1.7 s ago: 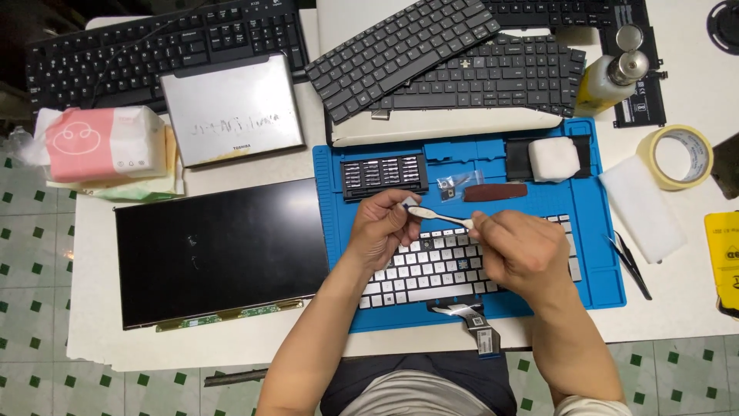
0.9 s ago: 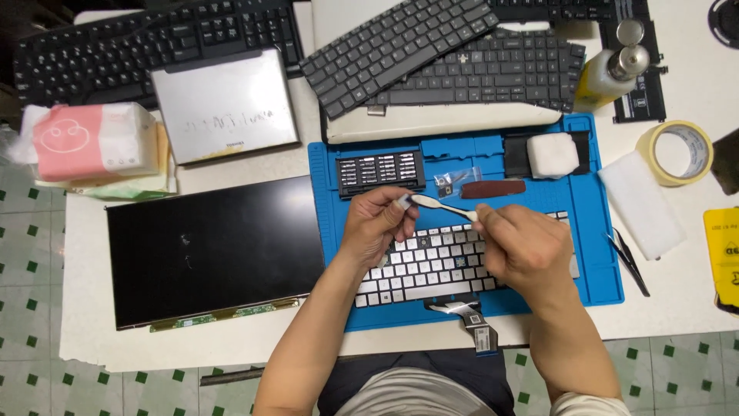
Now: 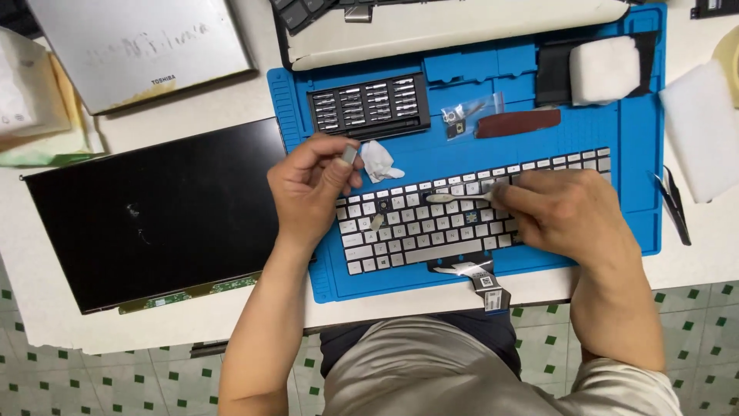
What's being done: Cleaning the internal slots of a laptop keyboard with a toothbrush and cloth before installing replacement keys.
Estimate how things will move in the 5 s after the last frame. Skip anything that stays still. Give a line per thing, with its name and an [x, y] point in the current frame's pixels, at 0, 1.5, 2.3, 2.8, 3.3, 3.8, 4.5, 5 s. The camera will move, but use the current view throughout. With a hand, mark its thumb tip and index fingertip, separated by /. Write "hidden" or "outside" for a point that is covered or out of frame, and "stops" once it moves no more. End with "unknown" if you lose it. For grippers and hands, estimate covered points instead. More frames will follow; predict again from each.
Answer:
white and blue toothbrush: [501, 196] [492, 196] [503, 198] [501, 208] [517, 200] [506, 207] [505, 196] [509, 195]
left hand: [348, 159]/[354, 147] [344, 157]/[347, 141] stops
right hand: [512, 193]/[505, 201] [494, 191]/[494, 195] [523, 190]/[509, 203] [499, 206]/[502, 218] [519, 199]/[521, 209] [497, 206]/[501, 211] [499, 192]/[505, 201] [504, 192]/[510, 200]

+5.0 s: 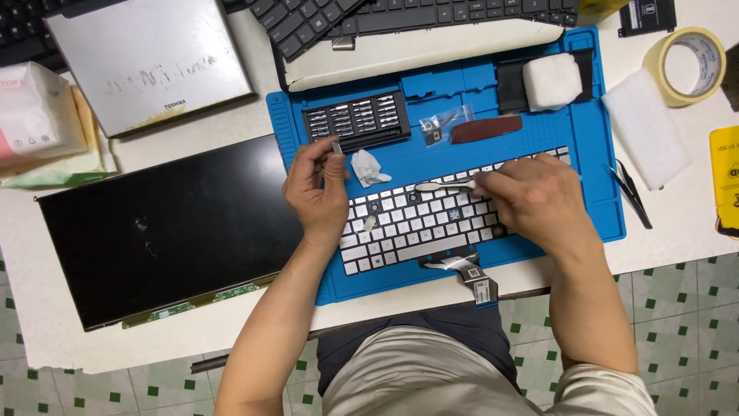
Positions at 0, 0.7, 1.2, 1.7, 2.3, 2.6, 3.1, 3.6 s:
white and blue toothbrush: [483, 185] [482, 184] [472, 186] [481, 196] [505, 183] [512, 209] [492, 213] [483, 207]
right hand: [478, 183]/[484, 189] [482, 183]/[485, 193] [472, 180]/[473, 193] [474, 192]/[478, 196] [520, 178]/[501, 186] [511, 211]/[512, 209] [500, 214]/[494, 215] [486, 205]/[477, 205]

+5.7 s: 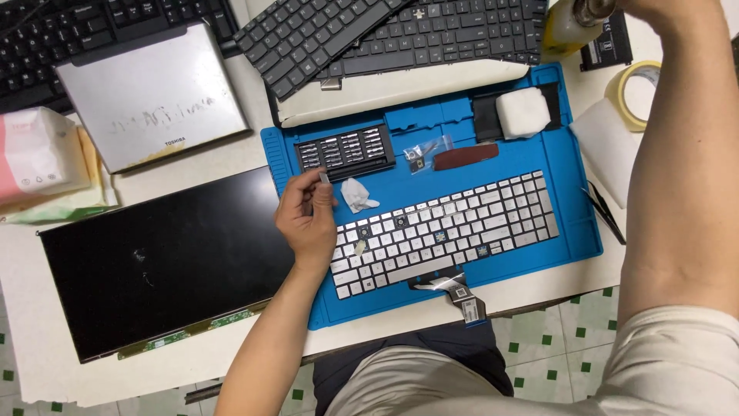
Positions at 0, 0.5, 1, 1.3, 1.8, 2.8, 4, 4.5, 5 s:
white and blue toothbrush: hidden hidden [559, 106] [461, 221] [460, 212] [456, 213] [463, 207] [469, 202] [455, 208]
yellow dispenser bottle with metal flip lid: [570, 27] [573, 25] [558, 39] stops

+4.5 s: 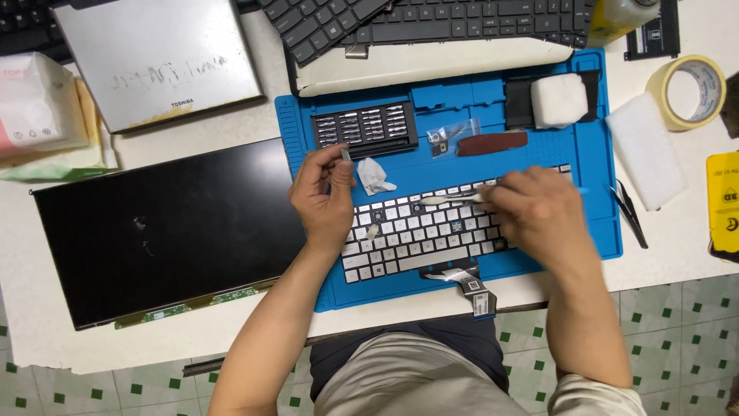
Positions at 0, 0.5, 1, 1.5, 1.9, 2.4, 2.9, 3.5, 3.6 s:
white and blue toothbrush: [491, 196] [474, 202] [487, 200] [491, 205] [480, 207] [489, 203] [489, 208] [488, 202] [478, 207]
right hand: [490, 195]/[488, 203] [474, 201]/[476, 209] [480, 202]/[483, 212] [480, 206]/[488, 213] [471, 208]/[479, 218] [480, 204]/[489, 212] [483, 207]/[489, 218] [478, 200]/[489, 212] [463, 208]/[477, 219]

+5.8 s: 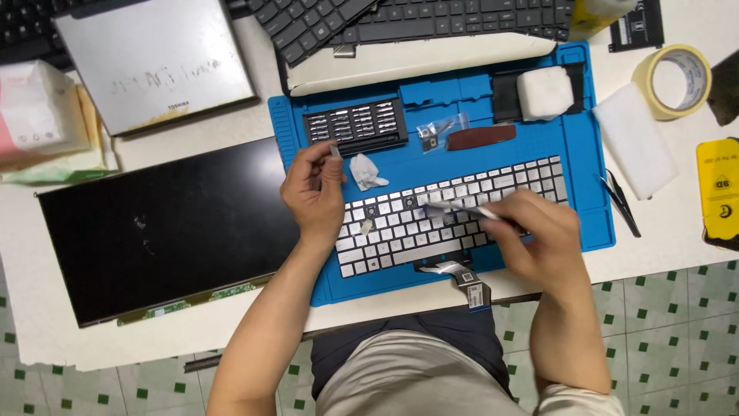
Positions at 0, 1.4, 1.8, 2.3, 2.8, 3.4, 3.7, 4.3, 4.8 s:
white and blue toothbrush: [494, 216] [548, 177] stops
small silver keycap: [335, 151] hidden [402, 177] hidden hidden hidden hidden hidden hidden
small clear bag of key parts: [441, 132] [441, 132] [442, 133] [476, 119] [474, 144] [477, 145] [468, 145] stops
left hand: [334, 153]/[333, 142] [386, 181]/[388, 179] [384, 177]/[395, 175] [458, 121]/[465, 112] [462, 127]/[466, 127] [456, 144]/[458, 148] [458, 145]/[457, 144] [461, 142]/[459, 134] [467, 139]/[462, 133]
right hand: [483, 224]/[483, 218] [473, 134]/[477, 119] [461, 124]/[470, 116] [489, 106]/[488, 99] [483, 122]/[477, 131] [482, 125]/[489, 131] [469, 134]/[470, 141] [467, 143]/[464, 140] [469, 140]/[466, 143]

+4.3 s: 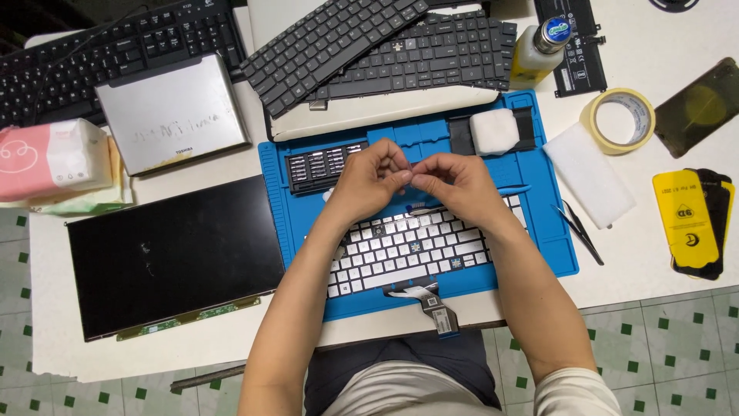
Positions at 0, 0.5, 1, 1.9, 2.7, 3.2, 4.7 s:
small clear bag of key parts: [412, 177] [414, 174] [414, 174] [415, 161] [425, 207] [422, 219] [409, 222]
left hand: [409, 174]/[407, 167] [412, 172]/[408, 166] [406, 173]/[410, 163] [412, 179]/[405, 176] [425, 185]/[428, 194] [433, 186]/[424, 188] [431, 210]/[430, 186]
right hand: [410, 174]/[410, 172] [412, 172]/[410, 174] [413, 172]/[418, 179] [424, 175]/[432, 191] [433, 195]/[437, 207] [426, 192]/[427, 183] [425, 191]/[429, 194]

